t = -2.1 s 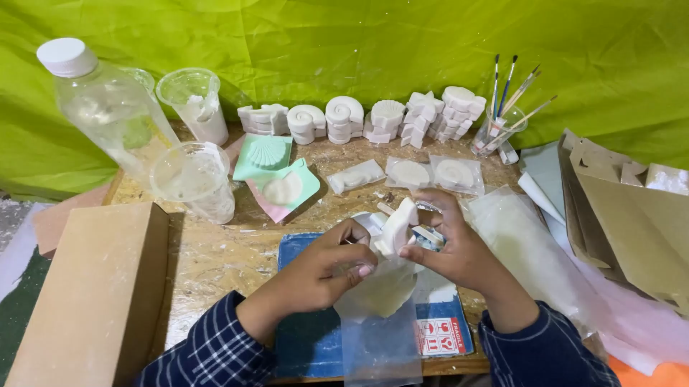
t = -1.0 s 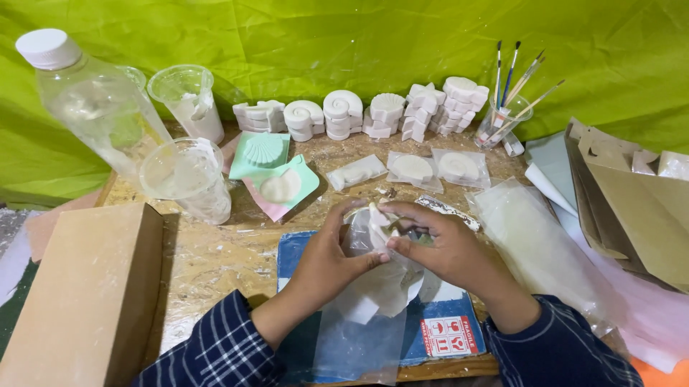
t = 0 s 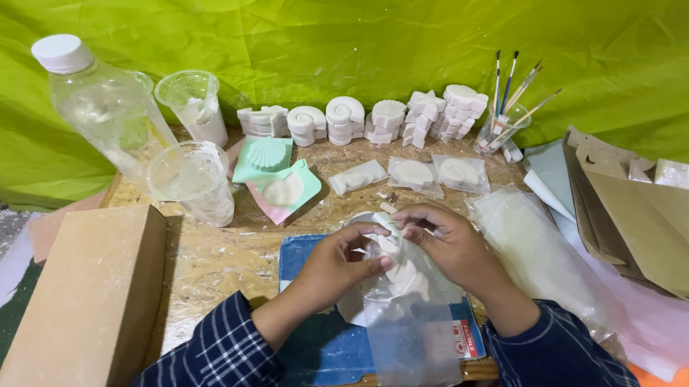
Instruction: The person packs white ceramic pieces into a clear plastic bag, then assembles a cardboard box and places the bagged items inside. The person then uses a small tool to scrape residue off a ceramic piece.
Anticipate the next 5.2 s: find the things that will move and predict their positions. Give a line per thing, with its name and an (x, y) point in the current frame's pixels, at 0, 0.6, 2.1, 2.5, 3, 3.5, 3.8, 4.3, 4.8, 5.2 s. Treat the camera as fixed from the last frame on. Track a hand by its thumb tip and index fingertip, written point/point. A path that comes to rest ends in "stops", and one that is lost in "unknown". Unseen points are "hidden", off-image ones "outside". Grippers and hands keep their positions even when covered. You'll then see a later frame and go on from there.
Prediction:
white plaster dolphin: (392, 247) (389, 248) (379, 267) (378, 276) (386, 241) (390, 256) (394, 256) (400, 267) (395, 256) (397, 263)
clear plastic bag: (407, 312) (383, 313) (374, 312) (371, 311) (375, 283) (370, 288) (374, 290) (393, 290) (399, 251) (414, 241)
left hand: (387, 263)/(383, 233) (370, 232)/(363, 234) (342, 216)/(331, 211) (338, 219)/(335, 219) (393, 269)/(379, 232) (388, 284)/(379, 221) (391, 290)/(380, 224) (395, 309)/(390, 240) (391, 296)/(390, 227) (389, 290)/(394, 225)
right hand: (403, 232)/(394, 220) (385, 252)/(379, 218) (398, 243)/(395, 244) (391, 240)/(387, 250) (412, 214)/(407, 216) (401, 237)/(396, 234) (403, 231)/(396, 226) (417, 243)/(410, 227) (436, 199)/(429, 182) (451, 208)/(448, 192)

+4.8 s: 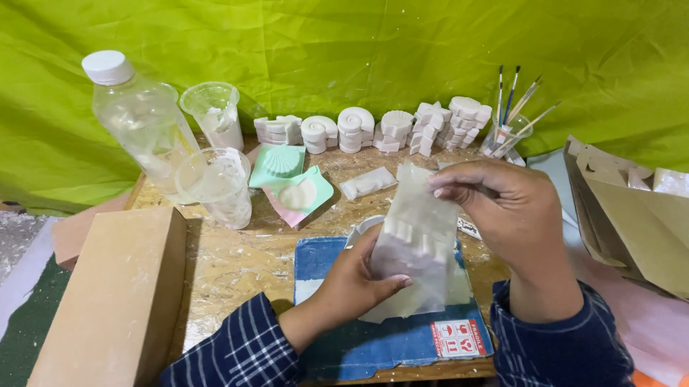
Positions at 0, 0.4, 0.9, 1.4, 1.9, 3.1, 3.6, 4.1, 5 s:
white plaster dolphin: (409, 247) (411, 254) (421, 256) (350, 199) (360, 200) (370, 229) (365, 217) (371, 222) (358, 216)
clear plastic bag: (413, 243) (425, 234) (426, 220) (333, 164) (346, 173) (368, 213) (358, 197) (375, 197) (351, 185)
left hand: (405, 286)/(403, 224) (402, 283)/(406, 223) (418, 285)/(420, 244) (368, 222)/(345, 197) (365, 223)/(334, 181) (337, 198)/(347, 195) (384, 220)/(336, 185) (396, 240)/(360, 185) (321, 192)/(336, 192)
right hand: (446, 195)/(441, 179) (459, 203)/(457, 188) (448, 161)/(450, 145) (371, 216)/(368, 165) (377, 199)/(368, 163) (381, 220)/(375, 221) (375, 204)/(369, 209) (406, 161)/(406, 175) (371, 205)/(373, 170)

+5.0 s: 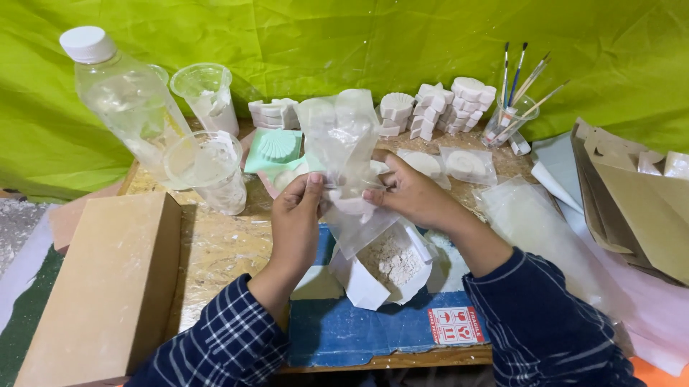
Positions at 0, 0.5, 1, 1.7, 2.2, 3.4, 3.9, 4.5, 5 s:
white plaster dolphin: (353, 204) (355, 229) (359, 185) (376, 202) (392, 215) (386, 233) (463, 235) (410, 234) (361, 187)
clear plastic bag: (347, 172) (361, 188) (371, 142) (408, 161) (436, 183) (399, 195) (455, 201) (430, 191) (371, 144)
left hand: (315, 179)/(331, 179) (324, 179)/(337, 178) (373, 208)/(347, 181) (388, 232)/(367, 185) (384, 240)/(376, 197) (383, 227)/(384, 222) (395, 237)/(386, 191) (398, 250)/(400, 216) (365, 203)/(351, 175)
right hand: (366, 193)/(370, 156) (367, 214)/(372, 204) (376, 176)/(378, 188) (472, 154)/(466, 143) (514, 160)/(493, 136) (465, 184)/(462, 178) (495, 183)/(498, 174) (503, 169)/(504, 162) (411, 156)/(405, 143)

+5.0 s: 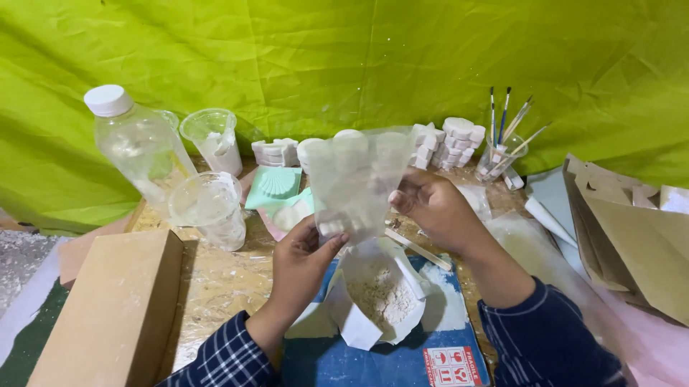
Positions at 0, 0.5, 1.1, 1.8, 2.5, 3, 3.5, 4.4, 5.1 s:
clear plastic bag: (355, 185) (355, 187) (347, 199) (342, 200) (345, 203) (347, 222) (351, 220) (354, 220) (346, 220)
left hand: (350, 242)/(338, 214) (345, 228)/(339, 206) (322, 211)/(328, 204) (304, 205)/(318, 196) (318, 211)/(322, 211) (316, 211)/(320, 210) (332, 217)/(328, 210) (329, 212)/(313, 192) (338, 223)/(325, 198)
right hand: (391, 197)/(388, 184) (381, 196)/(381, 187) (369, 201)/(375, 196) (371, 195)/(372, 186) (376, 193)/(373, 189) (380, 194)/(377, 194) (377, 196)/(374, 187) (379, 214)/(377, 198) (359, 228)/(360, 192)

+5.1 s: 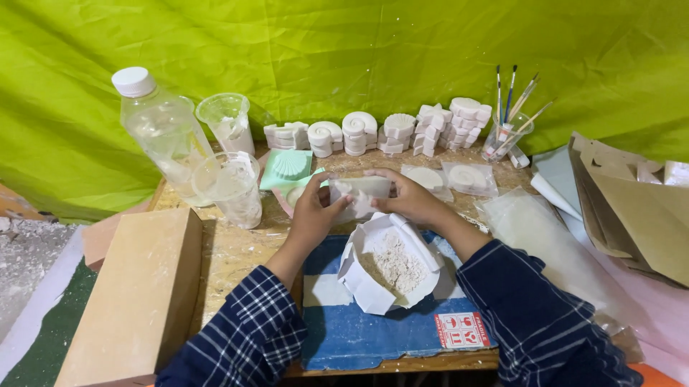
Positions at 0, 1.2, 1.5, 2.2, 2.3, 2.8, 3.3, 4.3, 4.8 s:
white plaster dolphin: (357, 199) (406, 173) (406, 173) (406, 173) (406, 173) (406, 173) (406, 173) hidden hidden
clear plastic bag: (358, 197) (406, 171) (406, 171) (406, 171) (406, 171) (406, 171) (406, 171) hidden hidden
white paper tray of plaster shavings: (390, 263) (390, 264) (394, 263) (341, 165) (309, 152) (297, 173) stops
flat wooden stick: hidden (408, 217) (420, 223) (460, 180) (462, 176) hidden hidden hidden hidden
flat brown cardboard box blank: (642, 213) (642, 213) (642, 213) (642, 213) (642, 213) (642, 213) outside (484, 278) (425, 254)
left hand: (350, 200)/(337, 176) (374, 250)/(381, 237) (370, 302)/(385, 271) (340, 196)/(336, 195) (320, 177)/(322, 181) (343, 197)/(349, 186) (348, 202)/(351, 191) (375, 255)/(374, 209) (320, 219)/(303, 179)
right hand: (371, 203)/(371, 171) (420, 225)/(413, 212) (414, 219)/(417, 188) (451, 175)/(447, 170) (453, 172)/(450, 167) (491, 177)/(489, 160) (661, 226)/(676, 237) (477, 336)/(481, 298) (562, 323)/(571, 293)

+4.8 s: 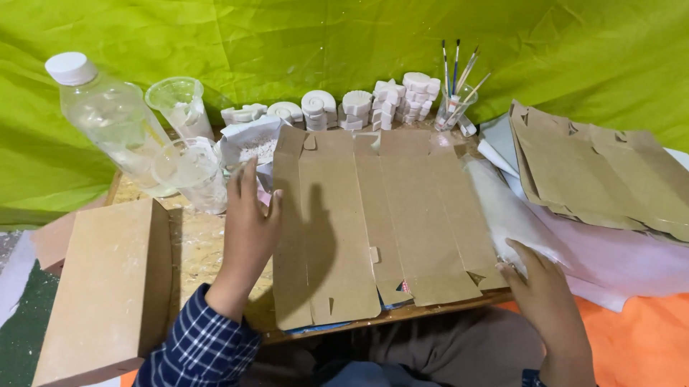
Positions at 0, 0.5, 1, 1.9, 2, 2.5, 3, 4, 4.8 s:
flat brown cardboard box blank: (382, 224) (382, 224) (393, 213) (399, 194) (399, 193) (399, 194) (399, 196) (485, 233) (394, 175)
left hand: (278, 196)/(256, 157) (278, 324)/(292, 293) (336, 267)/(333, 256) (353, 262)/(358, 253) (353, 264)/(357, 255) (366, 281)/(369, 253) (364, 278)/(368, 259) (336, 221)/(287, 166) (356, 225)/(388, 257)
right hand: (502, 270)/(510, 244) (471, 318)/(473, 276) (378, 313)/(370, 283) (390, 267)/(379, 264) (385, 267)/(377, 263) (388, 268)/(380, 264) (381, 268)/(388, 260) (567, 328)/(594, 334) (577, 155)/(534, 131)

